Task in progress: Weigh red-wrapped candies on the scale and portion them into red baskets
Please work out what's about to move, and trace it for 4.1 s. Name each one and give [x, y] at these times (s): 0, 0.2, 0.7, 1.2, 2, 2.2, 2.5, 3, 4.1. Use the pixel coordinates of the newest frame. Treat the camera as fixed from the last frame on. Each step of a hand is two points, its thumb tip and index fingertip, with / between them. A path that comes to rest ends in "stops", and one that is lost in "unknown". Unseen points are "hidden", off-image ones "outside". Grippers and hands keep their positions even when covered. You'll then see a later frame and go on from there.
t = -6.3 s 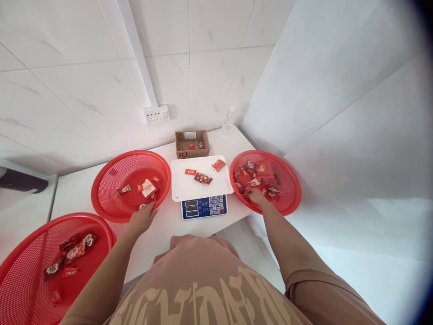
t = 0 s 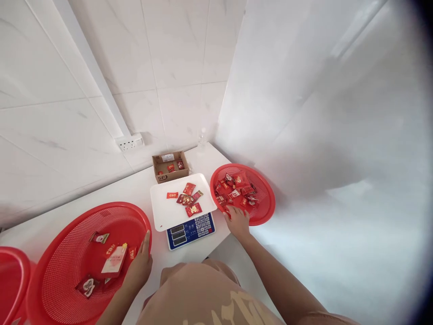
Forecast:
red and gold snack packet: [194, 209] [193, 208] [192, 209] [181, 227] [162, 236] [160, 240] [157, 239] [166, 233] [179, 240]
left hand: [147, 253]/[148, 232] [154, 245]/[151, 228] [169, 235]/[167, 222] [178, 226]/[181, 226] [164, 236]/[161, 237] [161, 239]/[158, 239] [158, 240]/[154, 238] [167, 232]/[165, 233] [182, 225]/[183, 227]
right hand: [225, 210]/[225, 206] [200, 210]/[198, 203] [193, 213]/[192, 209] [181, 228]/[186, 228] [228, 201]/[226, 201] [241, 202]/[242, 195] [239, 205]/[243, 195] [232, 199]/[230, 200] [192, 215]/[188, 214]

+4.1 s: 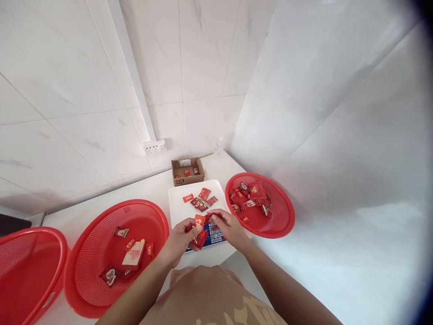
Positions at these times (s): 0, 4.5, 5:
red plastic basket: [28, 275] [127, 229] [129, 232]
small red candy with white emblem: hidden [250, 203] [212, 188]
left hand: [204, 224]/[203, 227] [151, 255]/[153, 256] [155, 256]/[156, 256]
right hand: [212, 216]/[207, 215] [251, 194]/[253, 191] [200, 212]/[197, 201]

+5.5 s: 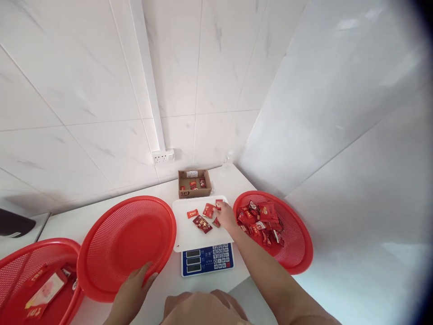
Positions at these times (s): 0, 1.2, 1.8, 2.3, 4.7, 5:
dark red nut snack packet: [202, 224] [201, 222] [172, 243] [143, 264] stops
slim red candy with green end: [217, 222] [217, 222] [193, 224] [168, 226] [144, 236] [144, 236]
small red candy with white emblem: [219, 204] [159, 260] [148, 259] [156, 232] stops
right hand: [215, 209]/[215, 204] [208, 229]/[201, 222] [212, 224]/[209, 215] [182, 225]/[181, 210] [254, 240]/[253, 232] [244, 230]/[250, 221]

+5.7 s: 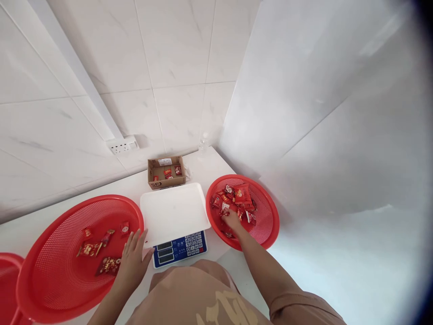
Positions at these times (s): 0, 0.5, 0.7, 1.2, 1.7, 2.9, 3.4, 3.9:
white and red snack packet: [225, 209] [200, 216] [182, 230] [174, 229] [164, 217] stops
left hand: [150, 246]/[145, 232] [182, 228]/[184, 225] [181, 224]/[183, 228] [172, 223]/[170, 225] [164, 219]/[154, 211] [170, 238]/[168, 231] [185, 231]/[184, 226] [182, 226]/[181, 226]
right hand: [223, 215]/[223, 214] [203, 215]/[196, 206] [181, 229]/[176, 217] [179, 221]/[182, 219] [189, 214]/[185, 204] [233, 220]/[228, 207] [219, 205]/[218, 204] [194, 214]/[193, 212]

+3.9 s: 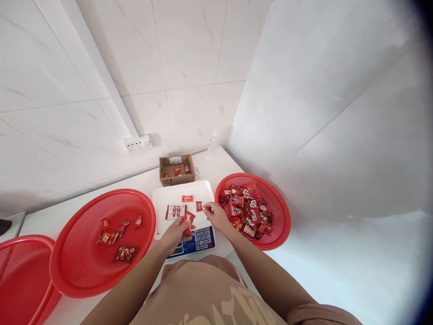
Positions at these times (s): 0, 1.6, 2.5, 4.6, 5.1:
red packet with gold lettering: [188, 221] [173, 236] [169, 239] [188, 218] [188, 218]
small red candy: hidden hidden [211, 210] [222, 212] [221, 213]
left hand: [192, 219]/[191, 219] [176, 238]/[176, 236] [174, 239]/[172, 239] unknown
right hand: [203, 209]/[202, 207] [235, 223]/[234, 220] [207, 207]/[208, 210] [218, 211]/[217, 213] [218, 211]/[216, 213]

